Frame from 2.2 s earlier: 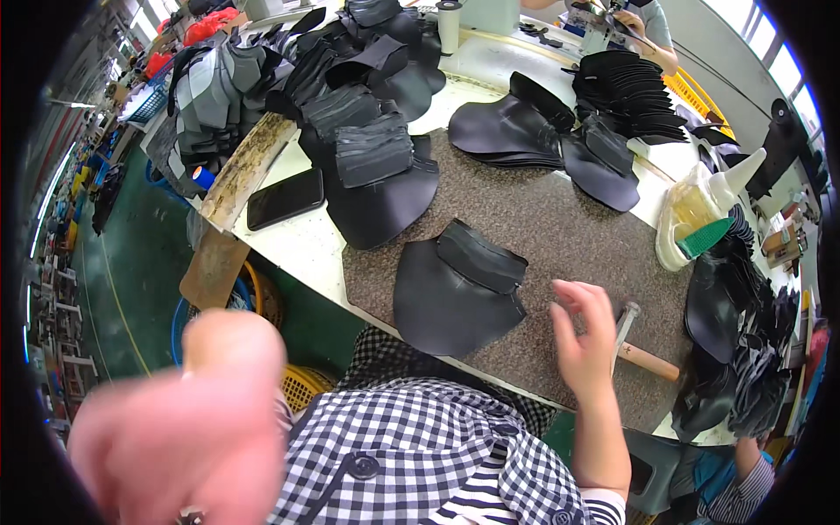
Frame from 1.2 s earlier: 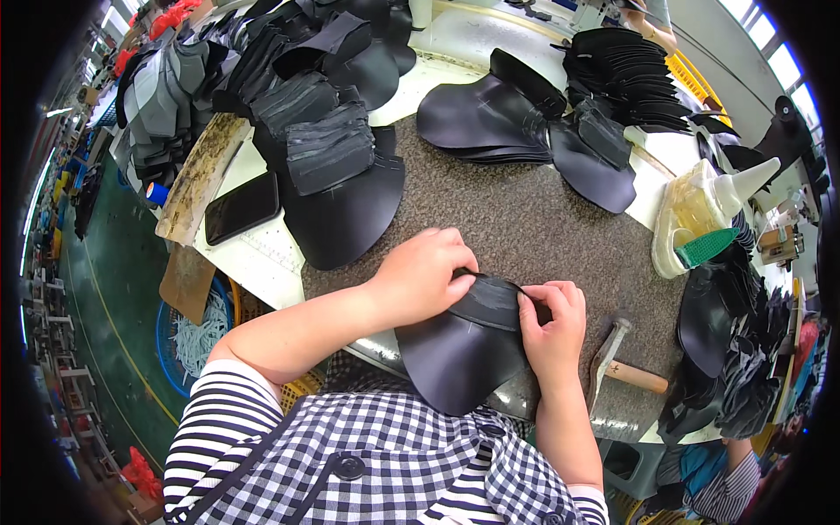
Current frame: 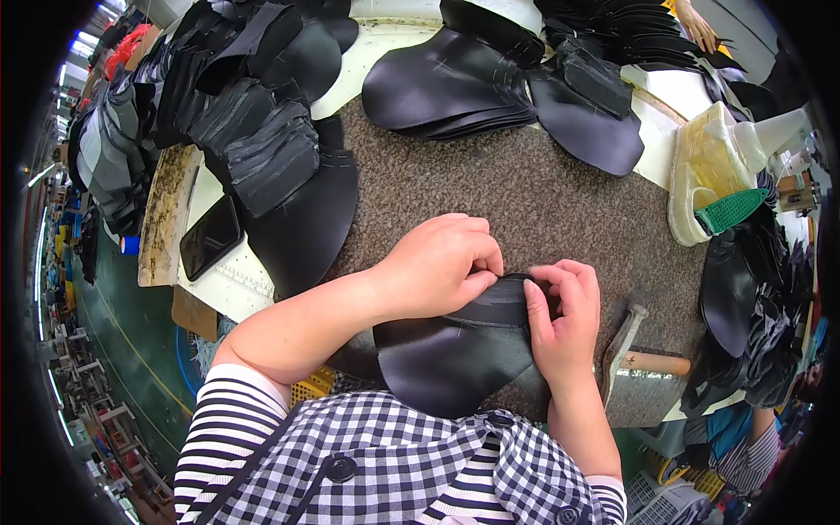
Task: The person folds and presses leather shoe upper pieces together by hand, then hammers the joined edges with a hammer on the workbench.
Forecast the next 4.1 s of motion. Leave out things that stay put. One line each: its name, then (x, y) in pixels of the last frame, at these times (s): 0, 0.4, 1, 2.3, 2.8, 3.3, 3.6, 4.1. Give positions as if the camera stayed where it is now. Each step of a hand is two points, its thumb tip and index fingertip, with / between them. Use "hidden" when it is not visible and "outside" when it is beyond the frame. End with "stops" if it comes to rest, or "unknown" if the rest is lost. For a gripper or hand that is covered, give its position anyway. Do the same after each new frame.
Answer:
wooden-handled metal hammer: (639, 361) (639, 361) (639, 361) (639, 361) (639, 361) (639, 361) (639, 361) (628, 348)
right hand: (533, 287)/(541, 276) (532, 284)/(540, 278) (550, 277)/(545, 264) (532, 286)/(539, 278) (545, 283)/(547, 274) (544, 283)/(543, 271) (589, 304)/(592, 279) (622, 362)/(631, 339)

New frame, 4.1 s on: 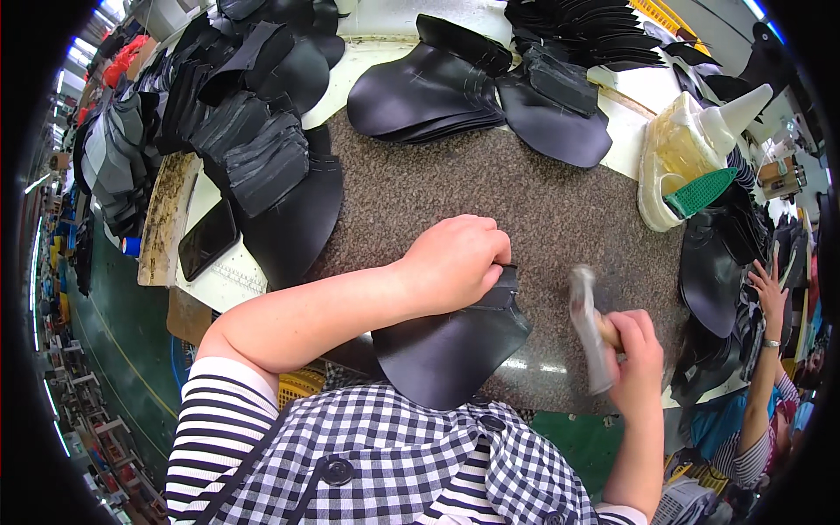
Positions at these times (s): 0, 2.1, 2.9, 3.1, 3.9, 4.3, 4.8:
black leather shoe upper with attached strip: (451, 335) (448, 333) (445, 334) (445, 335) (442, 336) (474, 325) (474, 324)
wooden-handled metal hammer: (606, 332) hidden (553, 305) (546, 299) (532, 300) (551, 293) (537, 293)
left hand: (494, 271)/(495, 262) (475, 285)/(488, 267) (465, 288)/(467, 277) (467, 296)/(479, 275) (459, 297)/(462, 284) (480, 277)/(483, 263) (465, 290)/(473, 270)

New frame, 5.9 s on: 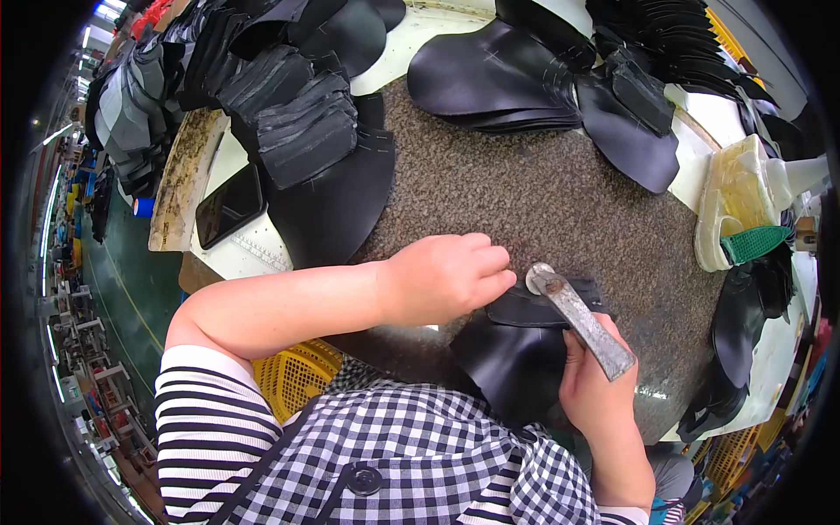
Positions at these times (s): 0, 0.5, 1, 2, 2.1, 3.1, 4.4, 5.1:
black leather shoe upper with attached strip: (522, 341) (519, 339) (517, 342) (517, 332) (521, 334) (513, 352) (486, 322) (484, 318)
wooden-handled metal hammer: (588, 333) (586, 327) (571, 328) (631, 302) (651, 304) (658, 316) stops
left hand: (483, 298)/(511, 273) (474, 302)/(496, 278) (468, 292)/(490, 268) (479, 321)/(489, 279) (485, 323)/(493, 274) (500, 319)/(517, 299) (481, 282)/(476, 255) (479, 274)/(477, 252)
right hand: (572, 352)/(577, 327) (568, 344)/(571, 320) (558, 343)/(560, 323) (599, 311)/(604, 297) (622, 311)/(629, 296) (561, 325)/(563, 310) (530, 282)/(536, 271) (537, 279)/(544, 274)

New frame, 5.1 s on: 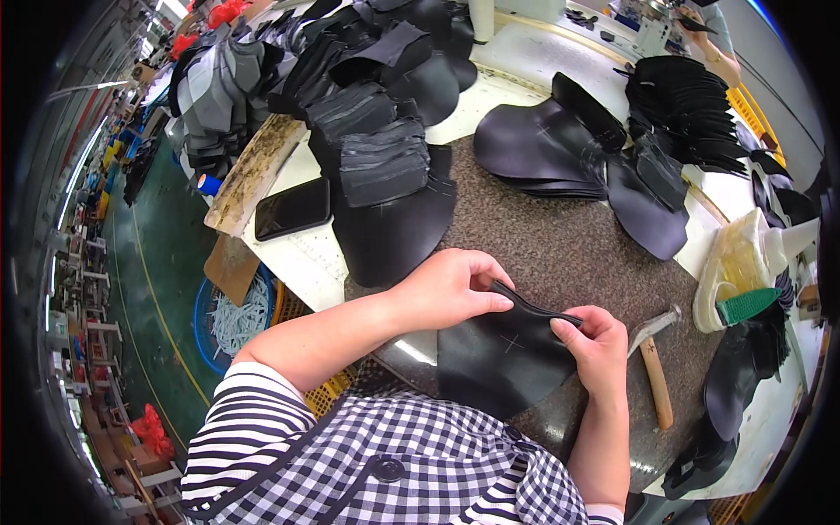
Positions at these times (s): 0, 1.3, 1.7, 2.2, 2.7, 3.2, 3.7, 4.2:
black leather shoe upper with attached strip: (504, 348) (505, 348) (504, 349) (506, 345) (510, 353) (526, 366) (530, 355) (523, 346)
left hand: (507, 307)/(507, 291) (503, 296)/(500, 291) (506, 295)/(500, 293) (501, 288)/(495, 267) (521, 298)/(520, 294) (545, 309)/(544, 309) (530, 298)/(537, 292) (512, 298)/(516, 291)
right hand: (553, 322)/(559, 319) (549, 319)/(556, 307) (548, 322)/(555, 317) (550, 320)/(560, 309) (553, 314)/(567, 296) (561, 309)/(558, 304) (600, 299)/(599, 285) (575, 319)/(600, 277)

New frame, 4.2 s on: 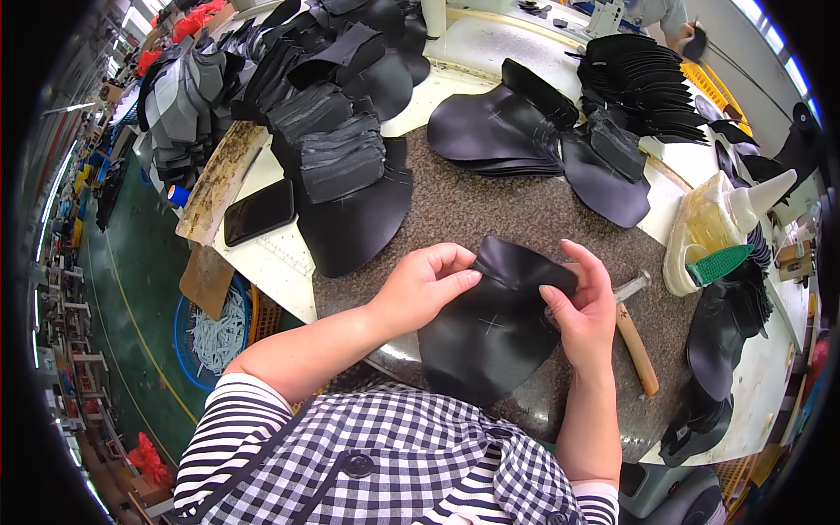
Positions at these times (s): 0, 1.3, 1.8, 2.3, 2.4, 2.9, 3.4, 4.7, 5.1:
black leather shoe upper with attached strip: (492, 324) (478, 355) (479, 349) (503, 344) (498, 344) (541, 320) (543, 341) (505, 347) (495, 357)
left hand: (476, 277)/(479, 270) (481, 321)/(488, 313) (497, 309)/(497, 294) (500, 313)/(492, 307) (496, 305)/(494, 303) (475, 318)/(509, 312) (486, 341)/(496, 319) (511, 312)/(517, 303) (486, 331)/(518, 313)
right hand: (542, 292)/(562, 249) (514, 334)/(520, 335) (516, 301)/(518, 292) (520, 284)/(532, 282) (520, 284)/(530, 280) (534, 354)/(540, 314) (508, 340)/(514, 323) (541, 343)/(538, 324) (543, 351)/(545, 342)

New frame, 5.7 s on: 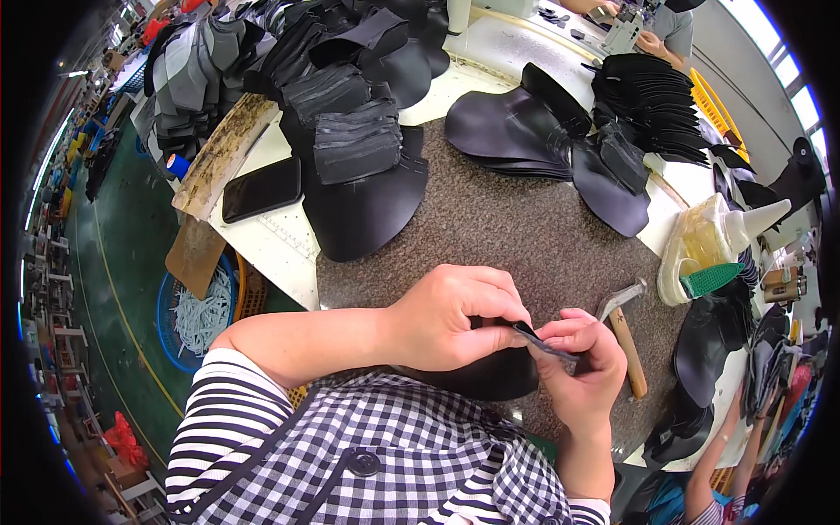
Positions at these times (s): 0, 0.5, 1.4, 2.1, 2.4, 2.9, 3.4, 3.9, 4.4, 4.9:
black leather shoe upper with attached strip: (493, 362) (492, 350) (507, 311) (535, 311) (525, 309) (527, 306) (531, 305) (532, 330) (507, 346) (503, 350)
wooden-handled metal hammer: (625, 339) (625, 339) (625, 339) (657, 333) (553, 310) (534, 318) (632, 312) (595, 284) (583, 295) (582, 296)
left hand: (513, 336)/(525, 327) (525, 302)/(511, 302) (487, 299)/(494, 261) (489, 306)/(514, 241) (491, 311)/(506, 219) (491, 312)/(504, 216) (506, 306)/(519, 194) (557, 279)/(557, 269) (540, 283)/(544, 292) (544, 294)/(553, 299)
right hand: (529, 350)/(555, 348) (532, 319)/(546, 293) (538, 269)/(540, 229) (632, 343)/(643, 325) (545, 319)/(553, 310) (520, 322)/(528, 313) (606, 313)/(603, 314) (557, 308)/(589, 290) (542, 312)/(571, 295) (543, 308)/(572, 295)

